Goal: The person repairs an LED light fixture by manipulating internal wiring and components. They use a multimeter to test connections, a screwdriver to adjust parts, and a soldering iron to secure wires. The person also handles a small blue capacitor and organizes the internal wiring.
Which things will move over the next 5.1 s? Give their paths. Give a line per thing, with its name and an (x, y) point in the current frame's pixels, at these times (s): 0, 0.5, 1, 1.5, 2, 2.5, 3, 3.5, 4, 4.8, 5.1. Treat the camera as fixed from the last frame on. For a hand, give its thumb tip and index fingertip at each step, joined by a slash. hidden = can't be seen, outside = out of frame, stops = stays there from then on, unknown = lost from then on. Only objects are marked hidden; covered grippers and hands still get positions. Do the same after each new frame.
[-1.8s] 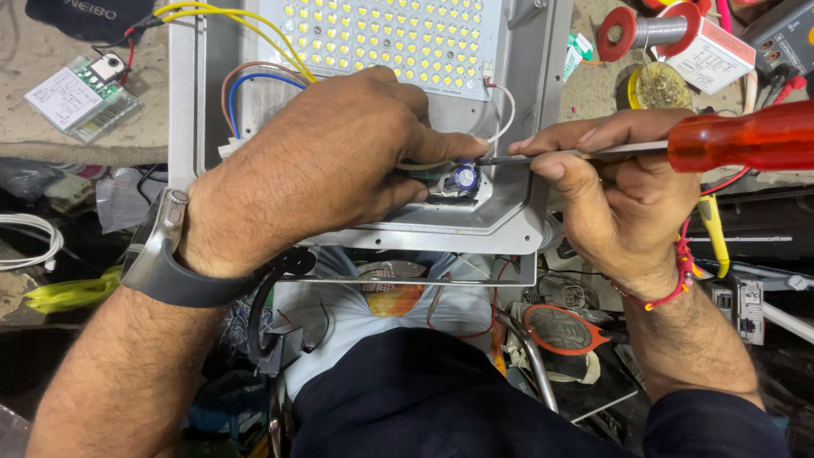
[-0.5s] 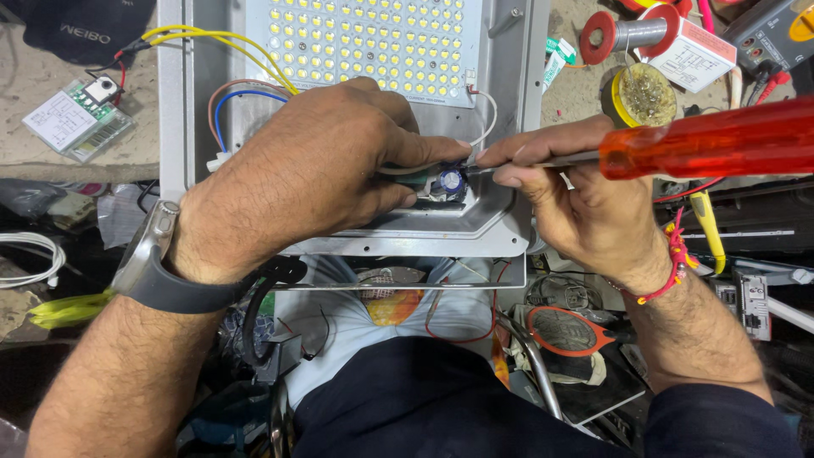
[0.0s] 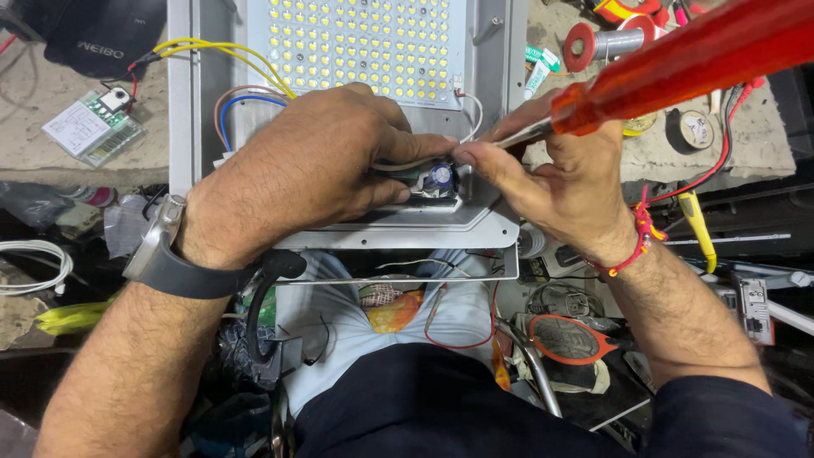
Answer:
red-handled screwdriver: (630, 87) (623, 125) (624, 153) (602, 37) (580, 41) (550, 59) (556, 87) (636, 179) (581, 37) (539, 100) (574, 93)
LED driver circuit board with blue capacitors: (417, 181) (418, 180) (418, 173) (412, 161) (409, 152) (409, 152) (401, 166) (478, 205) (378, 145) (400, 152) (403, 152)
left hand: (405, 198)/(449, 145) (406, 199)/(448, 143) (406, 188)/(450, 130) (401, 178)/(453, 127) (470, 188)/(498, 42) (531, 136)/(532, 58) (419, 194)/(423, 114) (479, 224)/(482, 171) (387, 173)/(383, 112) (411, 175)/(397, 127) (413, 177)/(397, 124)
right hand: (465, 150)/(489, 126) (489, 157)/(497, 140) (486, 170)/(496, 151) (475, 123)/(504, 112) (476, 130)/(495, 121) (599, 163)/(612, 68) (605, 60)/(559, 79) (588, 88)/(535, 63) (630, 96)/(578, 60) (594, 87)/(572, 56) (621, 68)/(584, 62)

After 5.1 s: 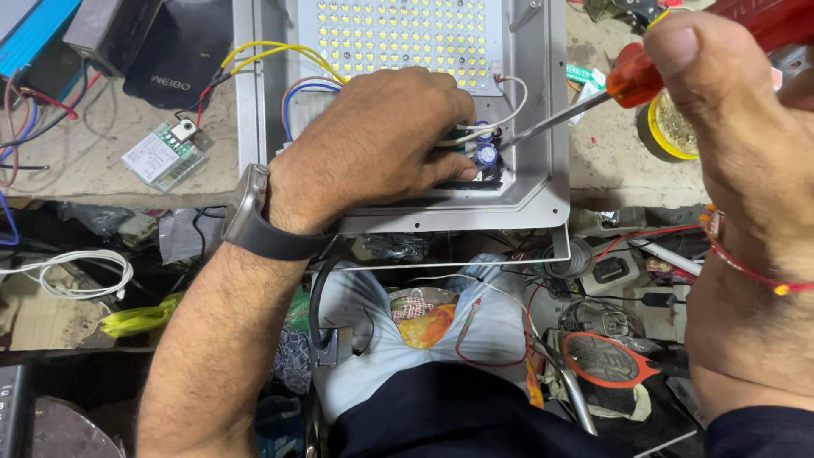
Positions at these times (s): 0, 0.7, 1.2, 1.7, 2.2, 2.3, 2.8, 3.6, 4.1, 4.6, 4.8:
red-handled screwdriver: (636, 79) (626, 74) (627, 64) (612, 86) (610, 53) (616, 63) (618, 96) (537, 12) (580, 27) (622, 42) (635, 41)
LED driver circuit board with blue capacitors: (463, 150) (458, 153) (459, 146) (459, 139) (454, 148) (456, 149) (357, 129) stops
left hand: (470, 175)/(456, 127) (468, 175)/(454, 125) (465, 172)/(454, 123) (466, 167)/(449, 124) (462, 181)/(447, 127) (463, 185)/(447, 124) (502, 189)/(503, 75) (564, 77)/outside (619, 87)/(642, 47) (608, 52)/(623, 56) (613, 39)/(621, 64)
right hand: (684, 50)/(644, 53) (679, 59)/(646, 76) (701, 62)/(628, 56) (641, 64)/(637, 65) (658, 20)/(627, 39) (651, 40)/(629, 45) (636, 46)/(641, 48) outside outside (695, 8)/(639, 17) (710, 26)/(652, 31)

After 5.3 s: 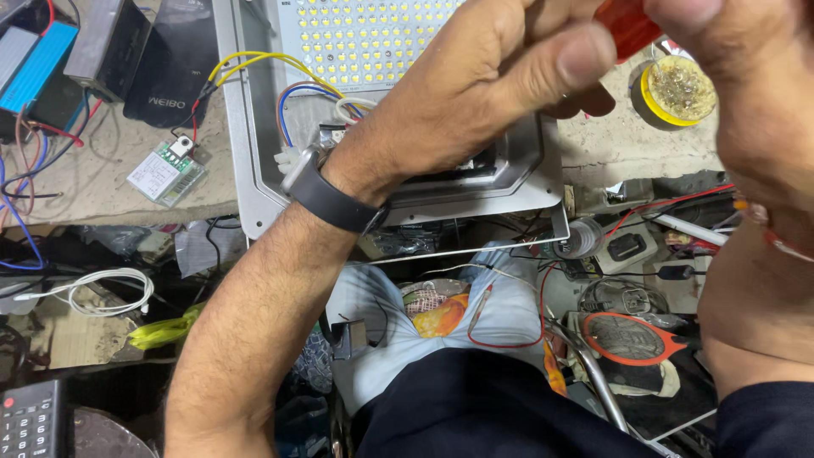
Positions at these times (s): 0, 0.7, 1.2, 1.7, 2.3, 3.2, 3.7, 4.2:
red-handled screwdriver: (626, 25) (630, 26) (598, 29) (607, 25) (559, 59) (596, 113) (610, 101) (568, 123)
LED driver circuit board with blue capacitors: (336, 136) (336, 136) (336, 136) (336, 136) (392, 151) (464, 170) stops
left hand: (573, 67)/(616, 25) (569, 60)/(611, 17) (609, 65)/(610, 42) (575, 63)/(607, 42) (553, 128)/(534, 56) (451, 259)/(464, 125) (450, 258)/(466, 129) (441, 260)/(461, 126)
right hand: (675, 21)/(630, 21) (648, 23)/(611, 26) (626, 3)/(601, 12) (671, 27)/(620, 22) (620, 13)/(590, 20) (698, 80)/(665, 83) (710, 81)/(689, 85) (710, 92)/(704, 93)

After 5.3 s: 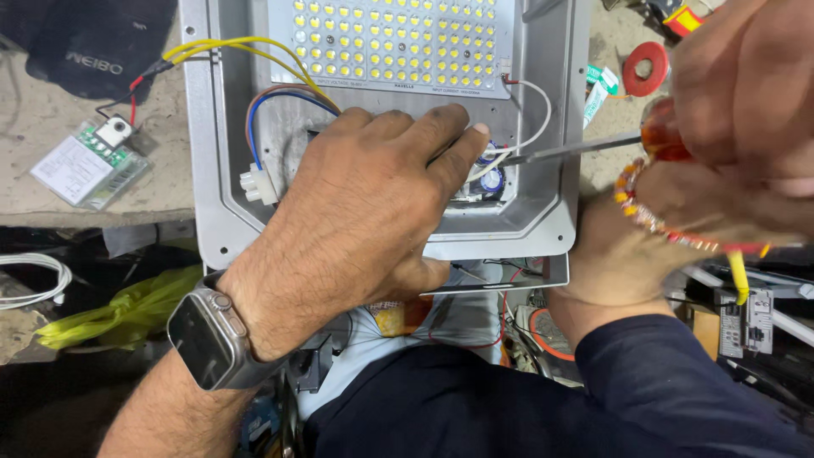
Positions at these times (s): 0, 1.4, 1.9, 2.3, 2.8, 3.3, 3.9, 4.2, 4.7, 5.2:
red-handled screwdriver: (661, 131) (793, 15) (721, 23) (670, 41) (629, 53) (627, 42) (604, 55) (592, 69) stops
LED driver circuit board with blue capacitors: (468, 186) (437, 166) (442, 170) (429, 161) (403, 164) (395, 163) (391, 157) (391, 157) (391, 157) (374, 173)
left hand: (434, 271)/(470, 139) (449, 198)/(445, 144) (452, 205)/(454, 158) (462, 206)/(476, 149) (471, 211)/(483, 141) (467, 211)/(484, 144) (479, 217)/(508, 52) (157, 265)/outside (278, 288)/(159, 196) (275, 266)/(130, 143)
right hand: (778, 125)/(748, 134) outside (740, 46)/(812, 14) (687, 49)/(744, 41) (644, 82)/(689, 68) (657, 96)/(691, 89) (615, 100)/(638, 89) (643, 101)/(645, 66) (385, 216)/(378, 155) (368, 203)/(317, 180)

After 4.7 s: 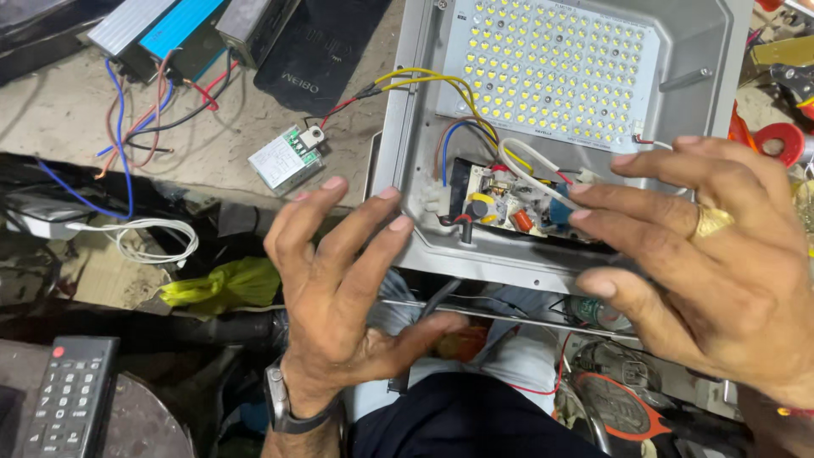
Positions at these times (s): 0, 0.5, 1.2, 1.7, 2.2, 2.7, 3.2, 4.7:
grey LED floodlight housing: (560, 117) (560, 117) (560, 117) (560, 117) (522, 133) (542, 116) (545, 113) (549, 128)
LED driver circuit board with blue capacitors: (528, 206) (509, 212) (522, 213) (560, 211) stops
left hand: (464, 315)/(405, 224) (466, 296)/(398, 178) (462, 300)/(467, 179) (479, 299)/(408, 150) (423, 221)/(379, 174) (427, 209)/(395, 167) (418, 212)/(387, 173) (435, 334)/(400, 291)
right hand: (576, 273)/(585, 219) (540, 252)/(502, 224) (529, 253)/(497, 216) (625, 247)/(634, 211) (768, 268)/(757, 248) (725, 265)/(710, 234) (768, 269)/(785, 236) (703, 247)/(725, 196)

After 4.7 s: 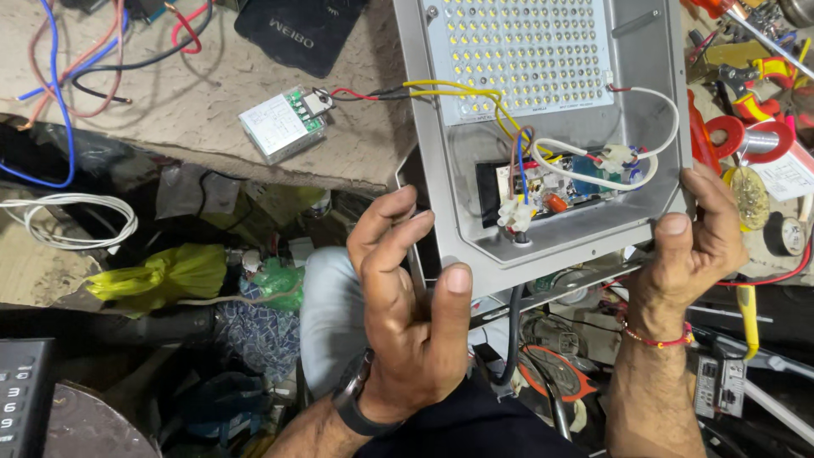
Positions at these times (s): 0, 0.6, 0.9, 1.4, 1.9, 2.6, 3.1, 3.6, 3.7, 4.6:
grey LED floodlight housing: (541, 99) (538, 93) (529, 91) (522, 87) (521, 101) (523, 90) (504, 75) (520, 71) (521, 70) (524, 145)
left hand: (454, 271)/(424, 228) (490, 340)/(459, 195) (496, 321)/(469, 181) (505, 293)/(476, 179) (495, 277)/(485, 190) (506, 269)/(464, 211) (500, 277)/(464, 197) (495, 273)/(463, 181) (497, 271)/(461, 194) (468, 231)/(474, 195)
right hand: (674, 212)/(690, 172) (683, 210)/(694, 174) (671, 218)/(688, 178) (681, 217)/(694, 177) (671, 217)/(684, 180) (673, 205)/(683, 167) (665, 202)/(676, 169) (673, 201)/(684, 167) (675, 201)/(686, 166) (690, 214)/(690, 197)

